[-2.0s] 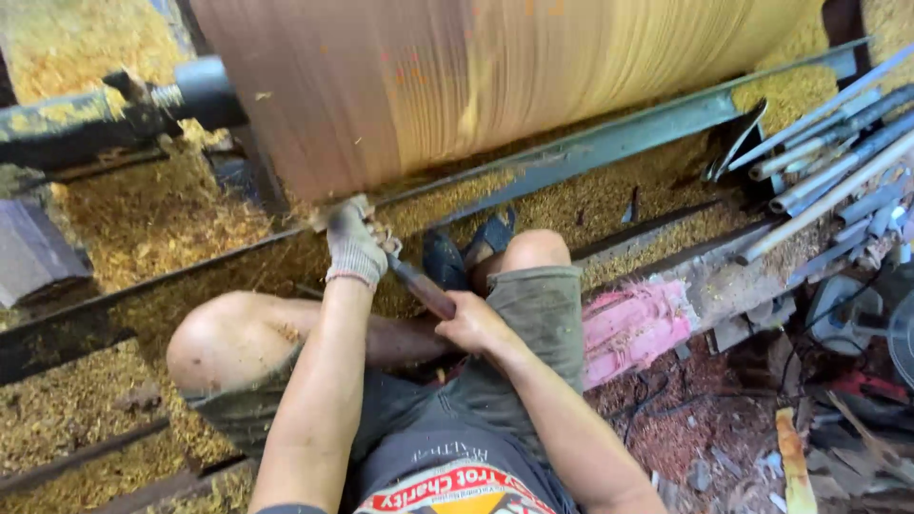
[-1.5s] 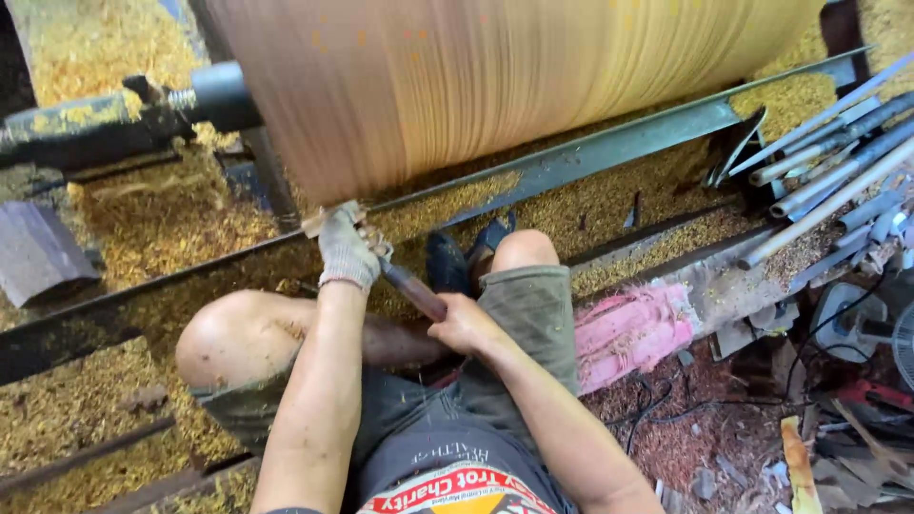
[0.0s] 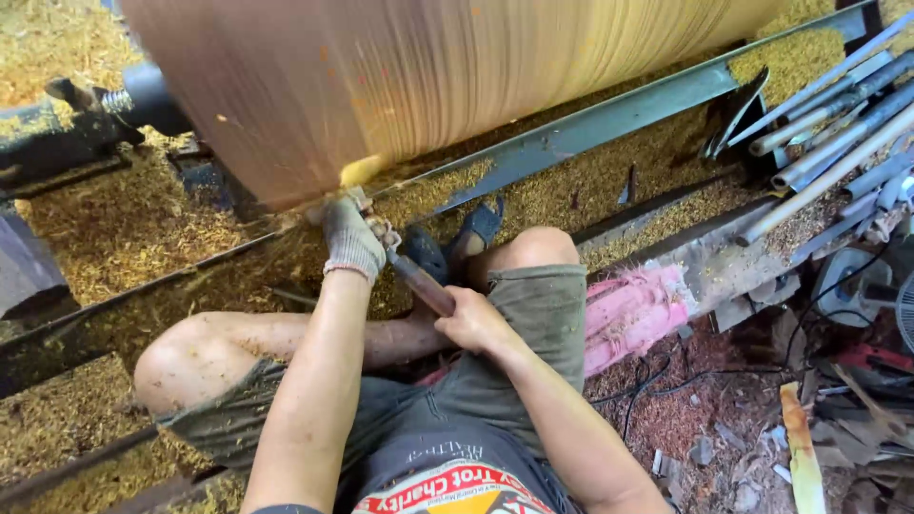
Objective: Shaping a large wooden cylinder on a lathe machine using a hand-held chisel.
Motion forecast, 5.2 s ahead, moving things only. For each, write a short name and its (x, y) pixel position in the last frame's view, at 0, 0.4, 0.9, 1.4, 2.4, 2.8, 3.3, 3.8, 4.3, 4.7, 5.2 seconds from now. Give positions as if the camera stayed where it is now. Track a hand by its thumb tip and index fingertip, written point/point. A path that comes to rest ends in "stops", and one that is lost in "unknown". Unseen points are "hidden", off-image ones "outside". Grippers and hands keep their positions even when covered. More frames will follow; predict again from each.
wooden-handled turning chisel: (404, 268) (411, 265) (415, 261) (427, 260) (442, 254) (444, 251) (448, 250) (446, 252) (434, 257) stops
left hand: (363, 187)/(360, 206) (356, 190)/(369, 203) (366, 188)/(375, 200) (380, 180)/(390, 191) (399, 170)/(411, 189) (409, 172)/(412, 187) (422, 176)/(426, 185) (397, 174)/(414, 189) (395, 184)/(412, 192) (396, 182)/(407, 191) (390, 190)/(405, 195)
right hand: (439, 322)/(439, 300) (442, 319)/(443, 300) (444, 317)/(446, 297) (450, 316)/(455, 296) (467, 311)/(473, 295) (468, 310)/(471, 290) (462, 311)/(471, 298) (466, 314)/(468, 298) (461, 319)/(463, 302) stops

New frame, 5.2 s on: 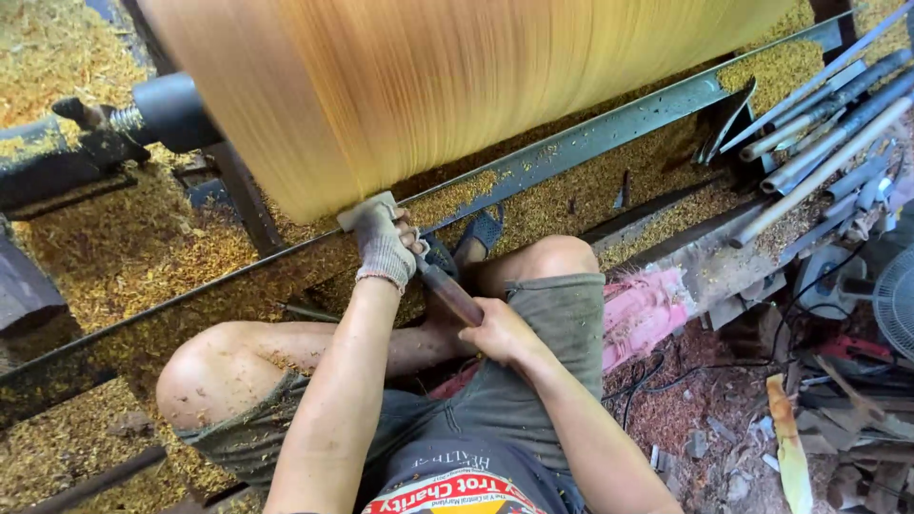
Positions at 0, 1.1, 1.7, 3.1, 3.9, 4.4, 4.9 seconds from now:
left hand: (386, 204)/(401, 209) (407, 190)/(406, 205) (389, 179)/(407, 200) (388, 191)/(408, 204) (383, 193)/(400, 212) (398, 206)/(403, 210) (402, 193)/(410, 207)

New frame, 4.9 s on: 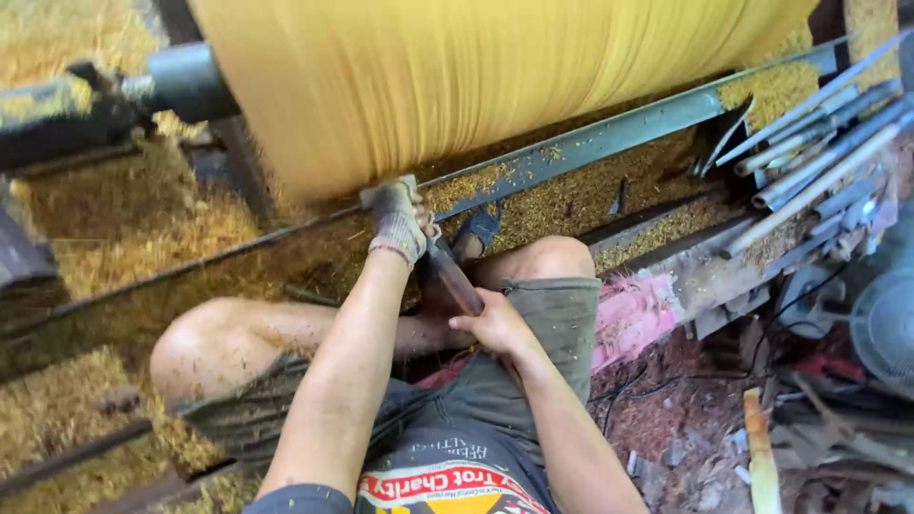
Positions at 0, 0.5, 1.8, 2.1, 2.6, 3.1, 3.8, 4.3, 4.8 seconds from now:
wooden-handled turning chisel: (441, 261) (434, 265) stops
left hand: (412, 186)/(419, 200) (396, 183)/(409, 202) (398, 193)/(410, 203) (390, 195)/(405, 207) (392, 203)/(398, 211) (400, 198)/(402, 209) (396, 188)/(404, 200) (389, 184)/(392, 198) (398, 198)/(408, 201)

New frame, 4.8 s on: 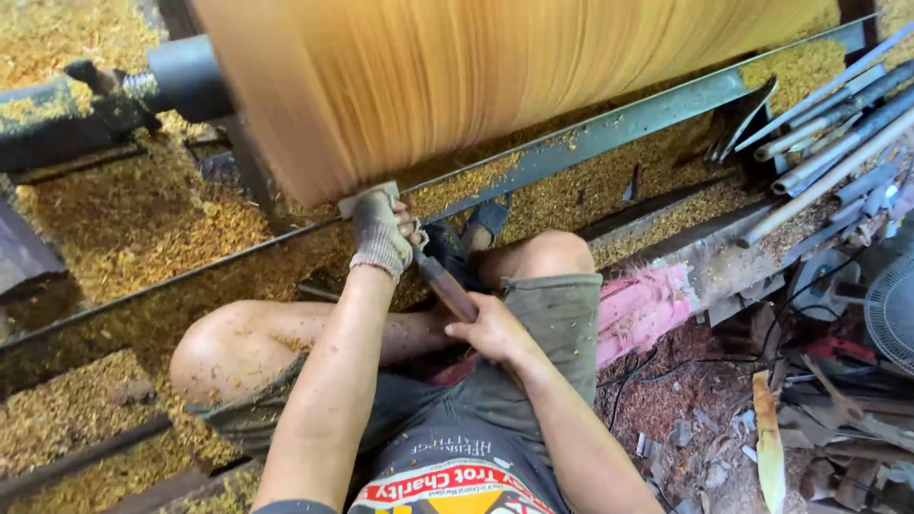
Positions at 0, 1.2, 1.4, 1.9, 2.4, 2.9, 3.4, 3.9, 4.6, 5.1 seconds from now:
wooden-handled turning chisel: (428, 267) (419, 274) (418, 273) (422, 278) (421, 276) (419, 279) (409, 279) stops
left hand: (396, 200)/(406, 203) (377, 197)/(387, 211) (374, 195)/(379, 215) (376, 207)/(386, 221) (387, 204)/(389, 219) (393, 215)/(401, 218) (369, 199)/(375, 216) (368, 201)/(368, 215) (372, 201)/(379, 214) (361, 207)/(374, 221)
right hand: (450, 330)/(456, 312) (444, 337)/(446, 312) (443, 337)/(447, 314) (445, 342)/(451, 320) (442, 339)/(449, 316) (441, 344)/(446, 324) (433, 341)/(443, 323) (431, 338)/(439, 318) stops

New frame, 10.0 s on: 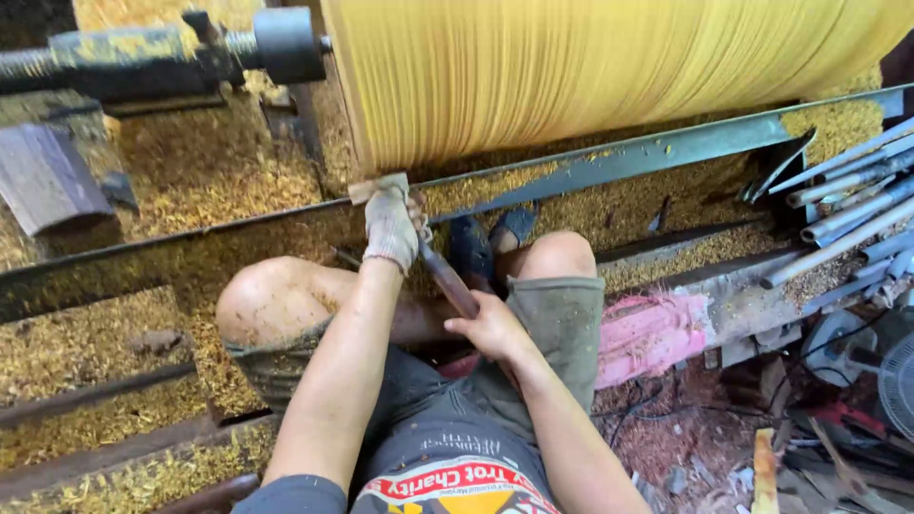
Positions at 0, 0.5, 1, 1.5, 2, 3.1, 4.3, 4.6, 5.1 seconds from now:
wooden-handled turning chisel: (431, 260) (434, 264) (437, 258) (433, 263) (445, 260) (426, 270) (436, 266) (460, 266) (475, 267)
left hand: (393, 190)/(408, 206) (400, 189)/(402, 197) (387, 183)/(405, 189) (405, 181)/(413, 187) (420, 187)/(429, 199) (387, 194)/(397, 209) (403, 196)/(413, 206) (436, 191)/(444, 207) (453, 188)/(455, 204)
right hand: (448, 325)/(456, 304) (451, 327)/(458, 306) (453, 323)/(464, 304) (443, 330)/(459, 312) (449, 325)/(463, 304) (446, 333)/(452, 310) (452, 329)/(458, 307) (473, 329)/(480, 310) (485, 330)/(494, 312)

